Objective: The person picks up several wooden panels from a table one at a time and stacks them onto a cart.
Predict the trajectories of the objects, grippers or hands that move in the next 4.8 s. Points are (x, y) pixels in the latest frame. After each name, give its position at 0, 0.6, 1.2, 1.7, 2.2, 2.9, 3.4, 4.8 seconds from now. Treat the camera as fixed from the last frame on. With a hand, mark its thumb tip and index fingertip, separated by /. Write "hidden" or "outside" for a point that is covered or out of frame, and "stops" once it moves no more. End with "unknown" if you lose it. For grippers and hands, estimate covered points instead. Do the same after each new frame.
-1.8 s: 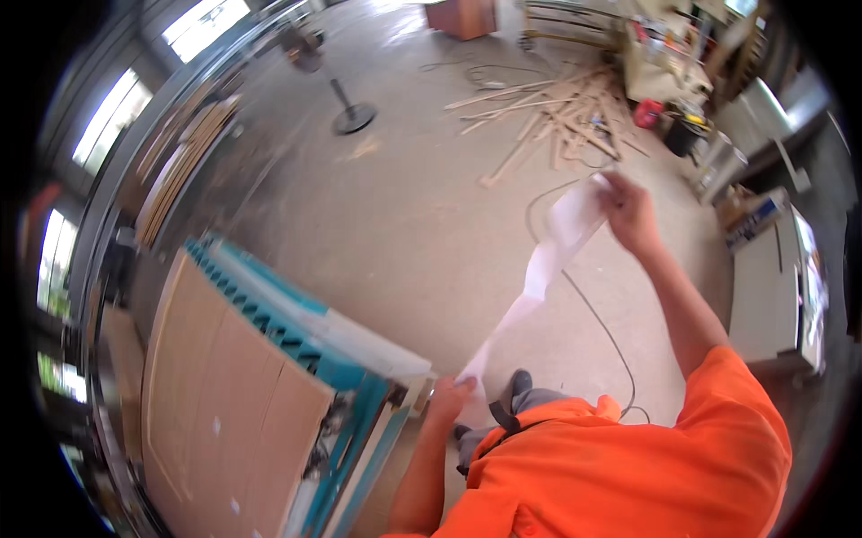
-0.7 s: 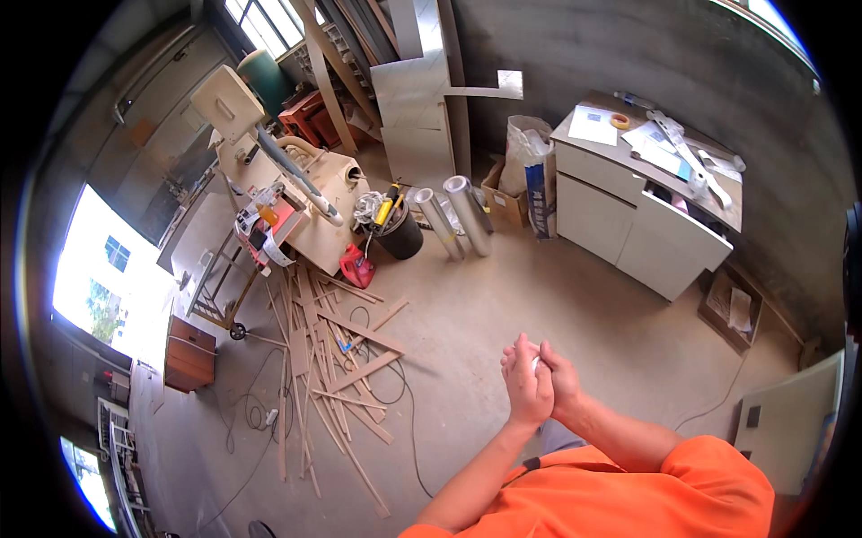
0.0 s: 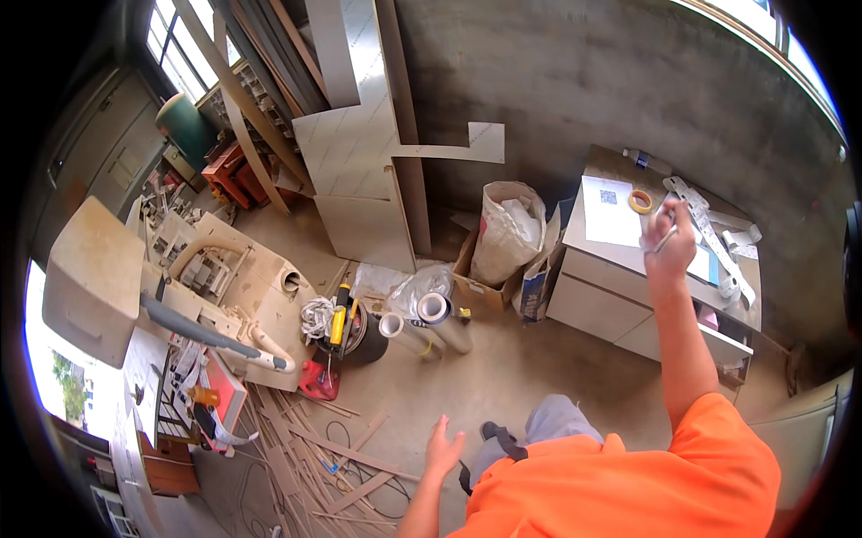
left hand: (458, 435)/(438, 417) (430, 486)/(417, 486) unknown
right hand: (679, 205)/(665, 212) (480, 311)/(485, 302) (309, 507)/(302, 507) unknown

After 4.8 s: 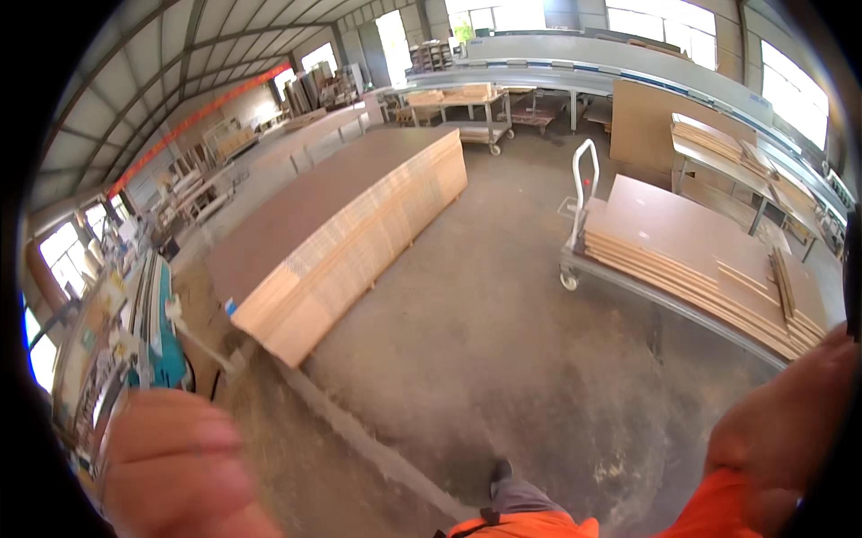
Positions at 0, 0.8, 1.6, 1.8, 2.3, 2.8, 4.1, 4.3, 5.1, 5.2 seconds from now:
pair of wooden panels with white label: (707, 133) (707, 133) (707, 133) (707, 133) (707, 133) (707, 133) (702, 135) (693, 137) (680, 140) (680, 139)
left hand: outside/(280, 513) (481, 164)/(489, 158) (522, 124)/(524, 125) (556, 105)/(560, 105) (583, 102)/(584, 105) (645, 93)/(646, 95) (670, 99)/(670, 103) (663, 101)/(663, 106) (701, 107)/(701, 111) (701, 110)/(700, 113)
right hand: (711, 380)/(729, 321) (513, 194)/(516, 194) (553, 117)/(555, 120) (579, 117)/(581, 119) (620, 100)/(622, 102) (653, 114)/(654, 117) (669, 111)/(667, 113) (664, 110)/(663, 116) (653, 111)/(647, 118) (654, 110)/(648, 116)

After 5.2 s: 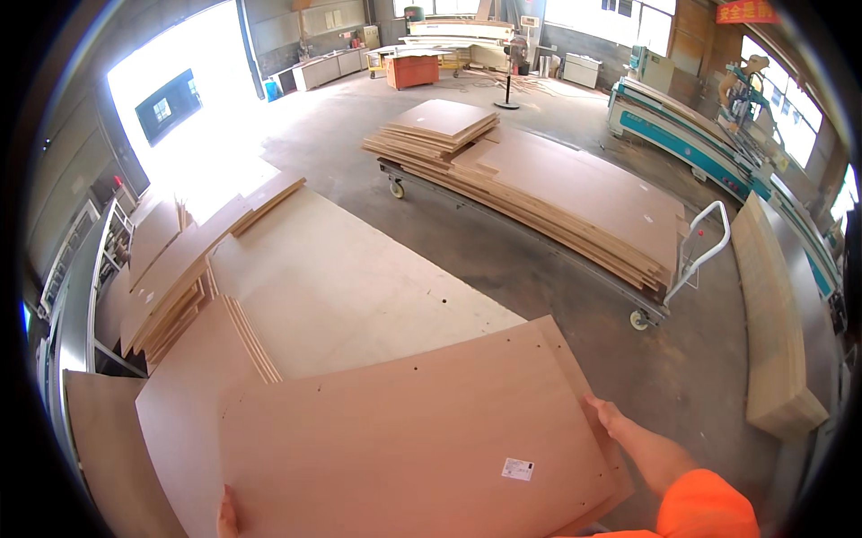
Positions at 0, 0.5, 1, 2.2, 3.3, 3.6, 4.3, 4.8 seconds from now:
pair of wooden panels with white label: (411, 444) (436, 405) (524, 296) (595, 195) (586, 213) (589, 225) stops
left hand: (228, 492)/(235, 495) (235, 461)/(244, 467) (360, 278)/(355, 296) (512, 162)/(500, 174) (543, 289)/(523, 296) (542, 275)/(524, 286) (545, 468)/(550, 472) (575, 500)/(577, 501)
right hand: (587, 396)/(588, 406) (600, 370)/(596, 381) (660, 303)/(654, 317) (690, 249)/(682, 256) (661, 285)/(678, 293) (646, 278)/(662, 277) (498, 298)/(490, 293) (370, 474)/(365, 469)

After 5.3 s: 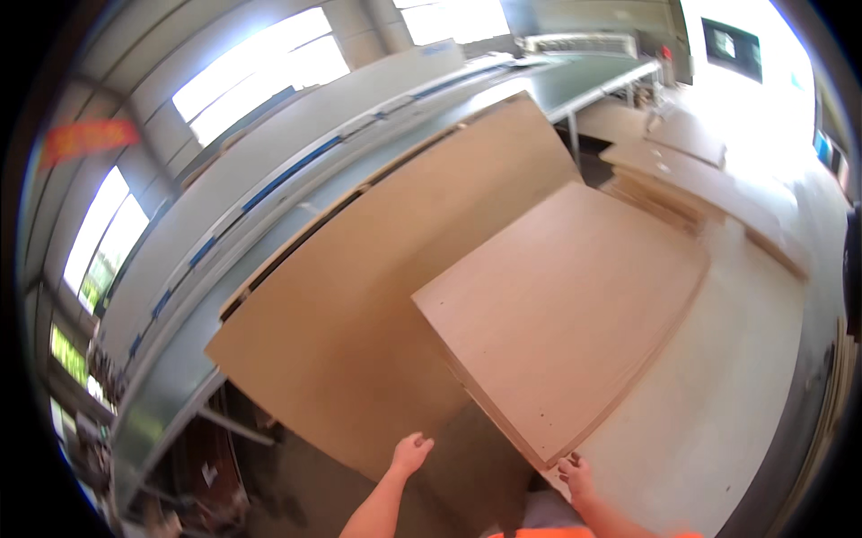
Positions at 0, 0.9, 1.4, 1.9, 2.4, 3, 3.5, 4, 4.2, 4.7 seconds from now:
wide plain wooden panel: (566, 309) (567, 294) (550, 351) (559, 435) (571, 473) (667, 532) hidden hidden hidden hidden
left hand: (429, 442)/(420, 436) (446, 306)/(437, 307) (411, 374)/(406, 381) (436, 495)/(435, 490) (459, 359)/(451, 366) (553, 391)/(537, 394) (748, 469)/(729, 464) unknown
right hand: (561, 463)/(569, 458) (575, 460)/(581, 467) (571, 530)/(581, 532) outside outside unknown

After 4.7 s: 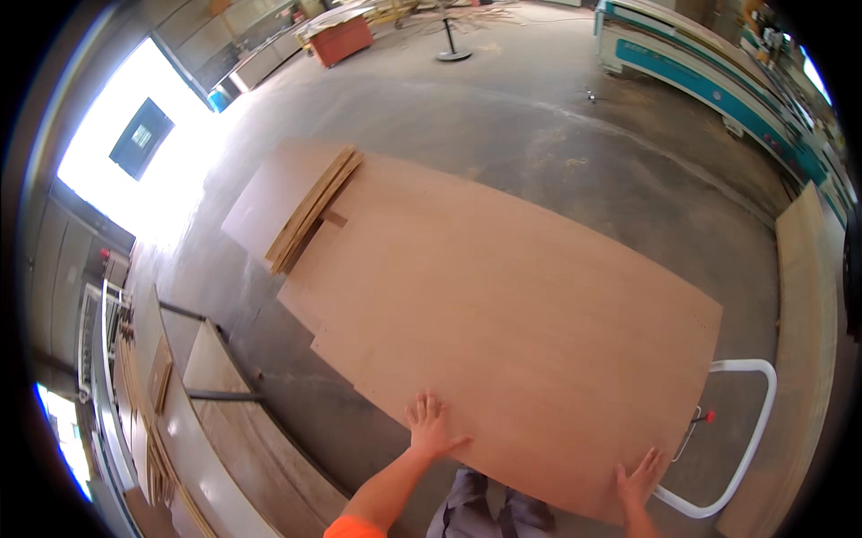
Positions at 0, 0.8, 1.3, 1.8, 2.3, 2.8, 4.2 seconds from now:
wide plain wooden panel: (539, 363) (388, 386) stops
wide wooden panel with corner label: (199, 528) (199, 528) (199, 528) outside outside outside (444, 488)
left hand: (468, 438)/(442, 400) outside outside outside outside outside (268, 420)/(281, 422)
right hand: (621, 471)/(658, 448) (435, 512)/(430, 490) outside outside outside outside/(265, 533) (626, 534)/(622, 519)

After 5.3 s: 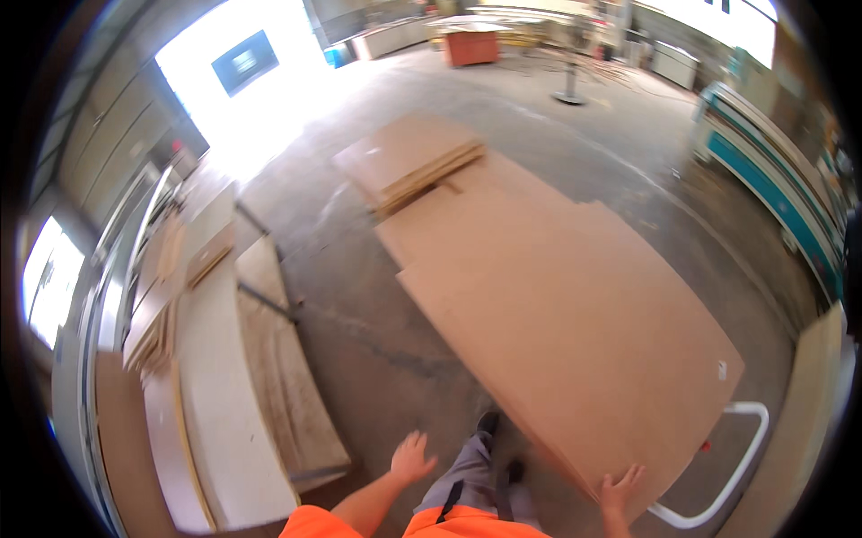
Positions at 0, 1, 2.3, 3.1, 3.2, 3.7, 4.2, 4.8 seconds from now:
wide wooden panel with corner label: (579, 343) hidden (636, 319) stops
pair of wooden panels with white label: (168, 444) (168, 444) (185, 482) outside outside outside (284, 525) (427, 492)
left hand: (436, 463)/(422, 441) outside outside (190, 515)/(191, 513) (178, 490)/(178, 486) (174, 467)/(184, 472) (160, 446)/(174, 443) (264, 353)/(284, 350)
right hand: (606, 481)/(635, 466) (268, 533)/(272, 525) outside outside outside outside outside outside

